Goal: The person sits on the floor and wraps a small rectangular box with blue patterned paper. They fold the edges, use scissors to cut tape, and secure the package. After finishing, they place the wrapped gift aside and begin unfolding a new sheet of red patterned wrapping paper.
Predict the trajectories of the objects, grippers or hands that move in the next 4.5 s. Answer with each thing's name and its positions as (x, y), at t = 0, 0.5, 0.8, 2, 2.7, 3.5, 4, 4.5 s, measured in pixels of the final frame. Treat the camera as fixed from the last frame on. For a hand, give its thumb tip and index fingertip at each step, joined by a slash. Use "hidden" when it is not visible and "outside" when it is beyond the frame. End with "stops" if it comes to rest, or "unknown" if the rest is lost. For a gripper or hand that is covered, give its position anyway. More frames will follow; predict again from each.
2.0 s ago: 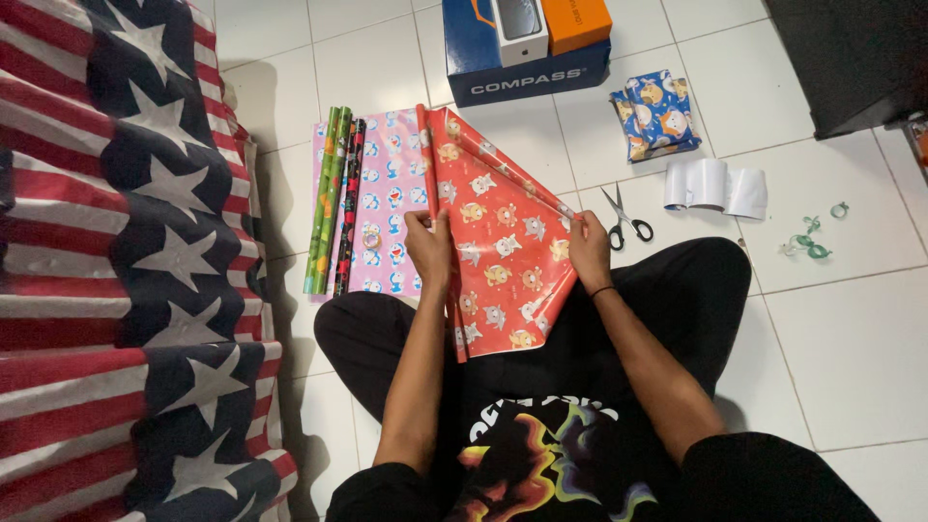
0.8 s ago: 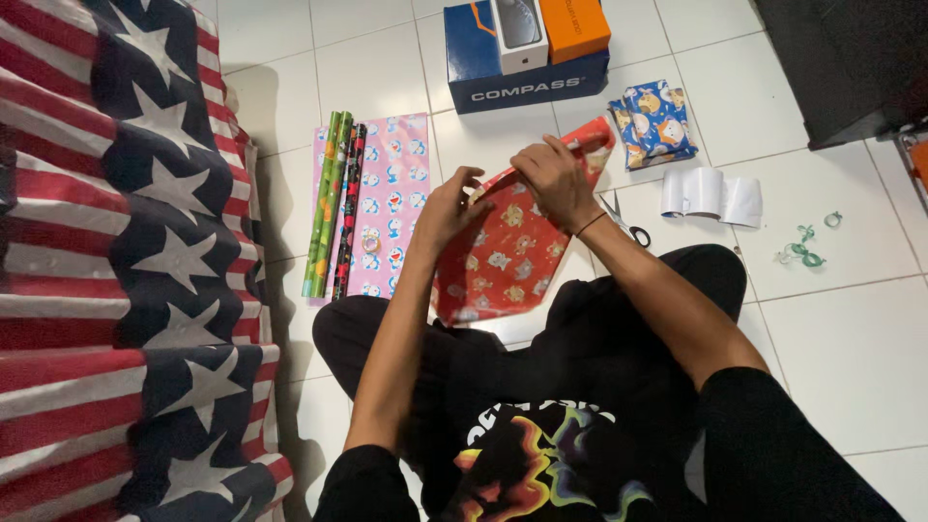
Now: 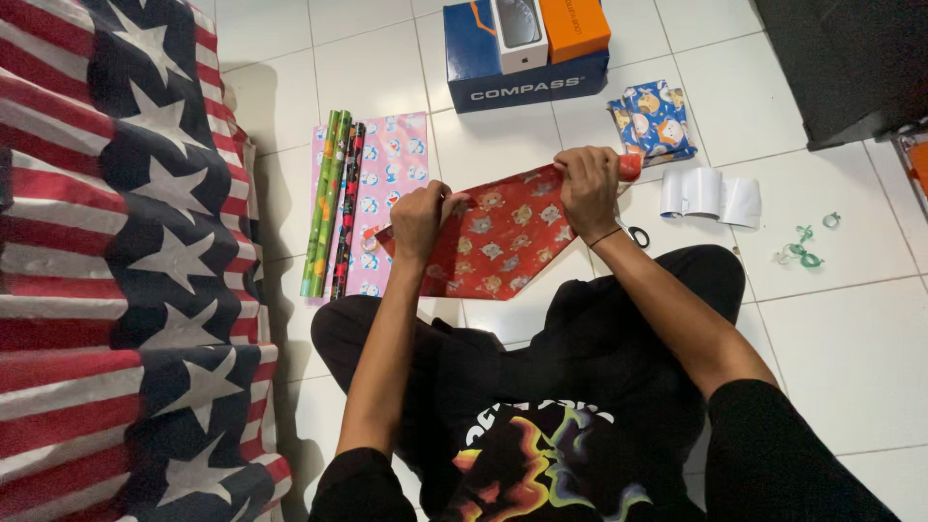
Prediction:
red patterned wrapping paper: (500, 232) (504, 250) (504, 260) (515, 238) (490, 263) (491, 238) (492, 235) (500, 227)
left hand: (466, 196)/(440, 199) (455, 186)/(443, 190) (457, 189)/(446, 183) (483, 187)/(498, 193) (494, 214)/(483, 180) (416, 191)/(416, 198) (418, 183)/(417, 186) (433, 183)/(429, 188)
right hand: (558, 163)/(559, 161) (578, 166)/(566, 157) (573, 161)/(566, 145) (490, 241)/(496, 190) (493, 247)/(504, 198) (503, 223)/(534, 195) (501, 210)/(526, 187) (441, 189)/(445, 183)

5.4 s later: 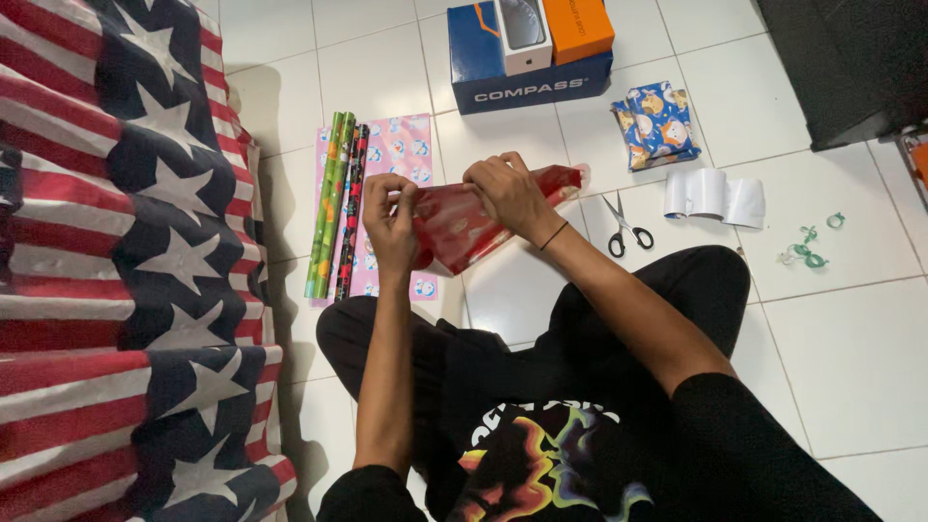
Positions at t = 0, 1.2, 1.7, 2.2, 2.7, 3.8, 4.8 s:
red patterned wrapping paper: (476, 218) (452, 227) (436, 230) (444, 232) (446, 216) (497, 221) (504, 226)
left hand: (416, 187)/(414, 190) (353, 166)/(348, 174) (315, 156)/(311, 165) (303, 158)/(302, 168) (306, 169)/(309, 176) (527, 193)/(521, 177) (518, 191)/(514, 186)
right hand: (463, 187)/(470, 182) (533, 186)/(538, 185) (572, 183)/(571, 182) (585, 178)/(588, 178) (595, 178)/(606, 180) (549, 183)/(559, 178) (544, 188)/(549, 191)

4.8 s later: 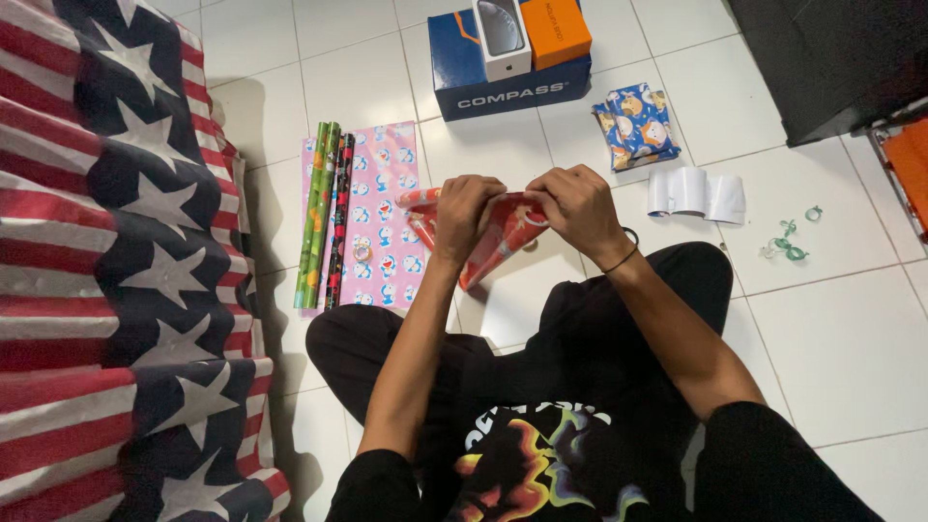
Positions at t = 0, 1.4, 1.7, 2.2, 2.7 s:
red patterned wrapping paper: (490, 229) (547, 214) (547, 211) (549, 208) (540, 173)
left hand: (503, 195)/(499, 190) (430, 203)/(424, 200) (413, 209)/(411, 205) (394, 208)/(387, 212) (389, 202)/(390, 216)
right hand: (528, 192)/(533, 194) (630, 144)/(625, 149) (647, 134)/(648, 146) (680, 125)/(679, 130) (634, 149)/(634, 150)

